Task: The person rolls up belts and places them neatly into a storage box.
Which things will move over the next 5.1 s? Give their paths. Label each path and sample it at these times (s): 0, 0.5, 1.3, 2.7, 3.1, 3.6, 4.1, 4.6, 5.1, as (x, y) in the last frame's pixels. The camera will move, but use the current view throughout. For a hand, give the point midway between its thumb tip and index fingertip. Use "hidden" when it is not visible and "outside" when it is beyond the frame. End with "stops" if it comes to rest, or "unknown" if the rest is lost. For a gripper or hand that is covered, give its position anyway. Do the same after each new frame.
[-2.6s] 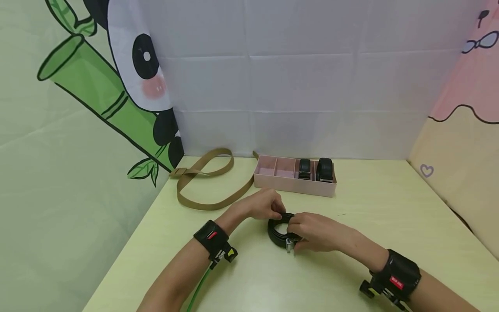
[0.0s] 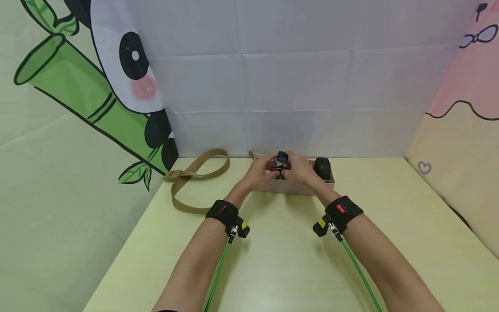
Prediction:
tan canvas belt: (203, 179) (203, 179) (208, 183) (272, 223) (290, 232) (291, 231) (291, 227) (298, 233) (298, 231)
left hand: (272, 163) (273, 166) (215, 170) (245, 237) (262, 247) (228, 229) (223, 218) (258, 230) (267, 231)
right hand: (276, 162) (275, 168) (239, 198) (320, 237) (337, 240) (331, 218) (330, 220) (323, 222) (326, 222)

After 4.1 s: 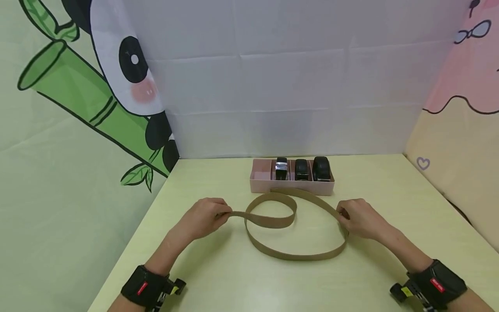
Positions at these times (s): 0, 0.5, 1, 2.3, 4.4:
tan canvas belt: (290, 224) (297, 230) (297, 228) (293, 225) (276, 221)
left hand: (224, 217) (258, 228) (267, 228) (255, 212) (284, 240)
right hand: (329, 217) (322, 219) (325, 218) (342, 216) (288, 239)

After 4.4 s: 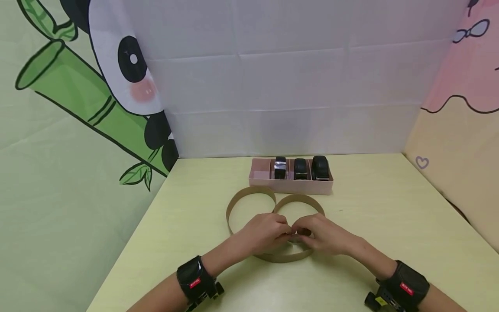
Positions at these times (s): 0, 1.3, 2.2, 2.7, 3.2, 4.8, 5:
tan canvas belt: (274, 220) (256, 223) (246, 221) (245, 224) (241, 222) (246, 222) (258, 222)
left hand: (282, 239) (243, 246) (240, 238) (276, 264) (272, 247) (269, 260) (268, 259)
right hand: (286, 238) (298, 251) (298, 249) (297, 250) (295, 248) (274, 222) (293, 227)

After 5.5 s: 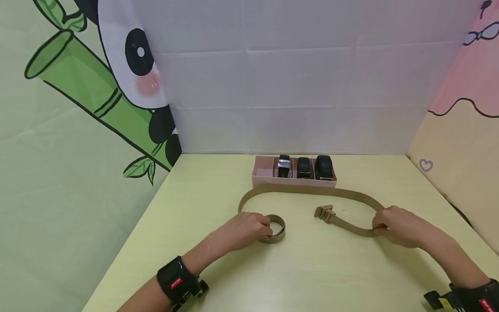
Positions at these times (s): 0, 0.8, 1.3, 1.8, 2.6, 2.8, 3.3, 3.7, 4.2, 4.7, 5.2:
tan canvas belt: (306, 208) (311, 212) (297, 219) (293, 221) (275, 221) (274, 223) (275, 227) (272, 230) (271, 228) (266, 231) (256, 228)
left hand: (260, 239) (264, 224) (266, 225) (265, 226) (266, 229) (267, 230) (267, 231) (272, 234) (274, 235) (272, 232) (277, 234)
right hand: (368, 235) (318, 247) (268, 247) (338, 229) (277, 243) (298, 225) (310, 235) (296, 253) (316, 221) (309, 237) (291, 241)

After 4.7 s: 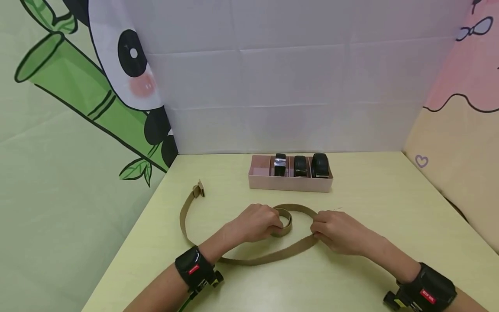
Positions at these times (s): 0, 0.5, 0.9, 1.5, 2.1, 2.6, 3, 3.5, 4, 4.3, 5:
tan canvas belt: (264, 231) (253, 228) (257, 230) (256, 230) (259, 229) (252, 233) (249, 225) (250, 232) (249, 231) stops
left hand: (270, 232) (274, 233) (273, 233) (274, 233) (273, 247) (239, 236) (233, 223) (278, 245) (271, 242) (260, 234) (258, 230)
right hand: (306, 235) (288, 240) (298, 218) (282, 230) (284, 231) (300, 230) (301, 232) (299, 232) (303, 232) (301, 234) (300, 237)

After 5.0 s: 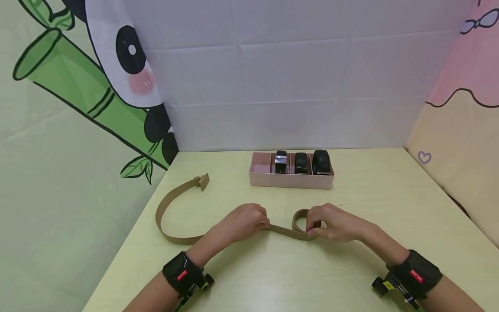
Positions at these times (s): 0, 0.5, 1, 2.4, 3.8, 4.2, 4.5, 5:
tan canvas belt: (249, 225) (242, 231) (242, 233) (276, 219) (305, 211) (304, 210) (305, 210) (303, 205)
left hand: (259, 228) (206, 190) (183, 197) (232, 200) (280, 234) (282, 233) (278, 231) (265, 226)
right hand: (301, 235) (302, 237) (300, 238) (291, 235) (283, 231) (283, 229) (288, 225) (353, 210)

